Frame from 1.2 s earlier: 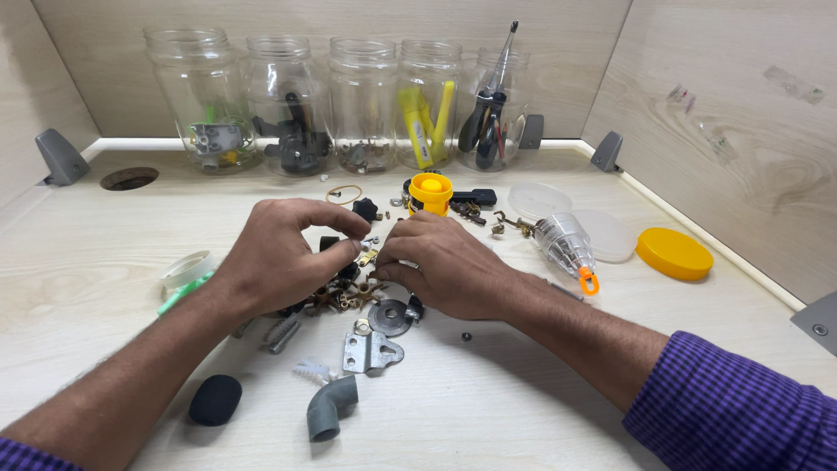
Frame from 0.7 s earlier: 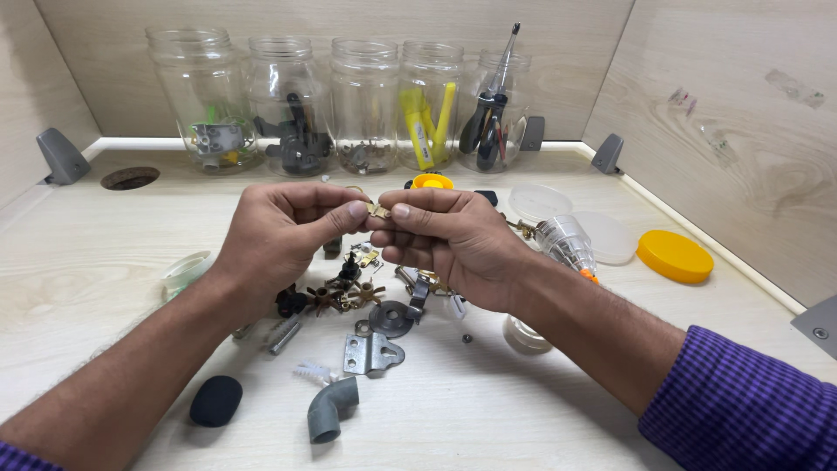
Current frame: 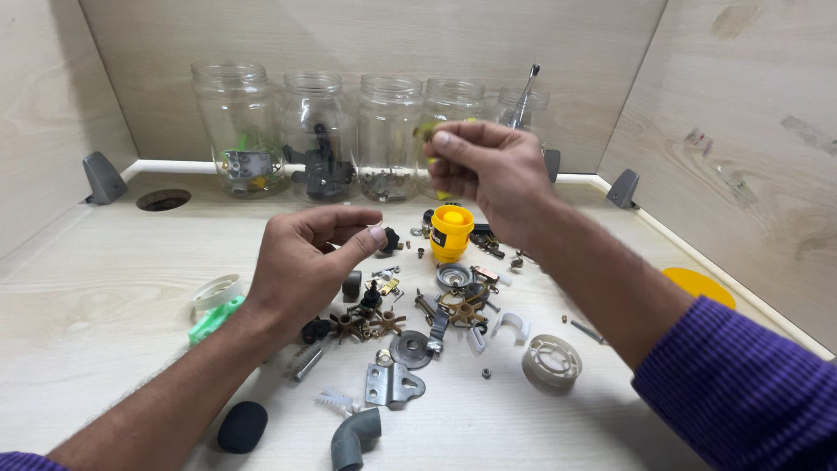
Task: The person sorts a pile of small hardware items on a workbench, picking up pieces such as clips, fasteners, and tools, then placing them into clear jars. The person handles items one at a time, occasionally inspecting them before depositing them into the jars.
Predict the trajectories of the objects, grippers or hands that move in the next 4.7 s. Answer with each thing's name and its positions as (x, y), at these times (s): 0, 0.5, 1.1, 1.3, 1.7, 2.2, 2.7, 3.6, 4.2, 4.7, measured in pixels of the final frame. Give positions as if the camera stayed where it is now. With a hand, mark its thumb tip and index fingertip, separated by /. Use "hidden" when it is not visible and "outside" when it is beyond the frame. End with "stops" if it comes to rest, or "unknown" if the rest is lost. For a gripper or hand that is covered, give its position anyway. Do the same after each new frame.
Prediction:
small brass clip: (425, 131) (402, 70) hidden hidden hidden hidden hidden hidden hidden hidden
long metal bolt: (425, 306) (425, 306) (425, 306) (425, 306) (425, 306) (425, 306) (429, 301) (423, 248) (409, 242) (429, 66)
left hand: (381, 236)/(380, 217) (386, 253)/(389, 236) (380, 256)/(386, 240) (379, 260)/(384, 244) (378, 265)/(384, 251) (379, 265)/(385, 254) (378, 264)/(385, 249) (411, 281)/(409, 242) (392, 248)/(394, 229) (386, 256)/(394, 228)
right hand: (444, 141)/(436, 138) (409, 68)/(410, 66) (442, 137)/(439, 125) (458, 212)/(454, 200) (459, 283)/(449, 270) (475, 299)/(472, 294) (419, 317)/(417, 293) (445, 243)/(435, 231) (431, 240)/(421, 234) (439, 69)/(441, 56)

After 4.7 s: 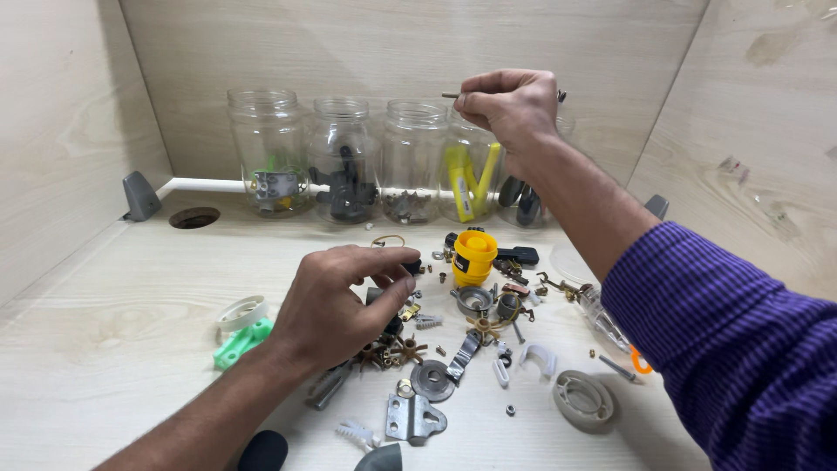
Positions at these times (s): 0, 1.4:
left hand: (406, 284)/(414, 255) (391, 286)/(398, 262)
right hand: (461, 98)/(463, 87) (525, 247)/(520, 237)

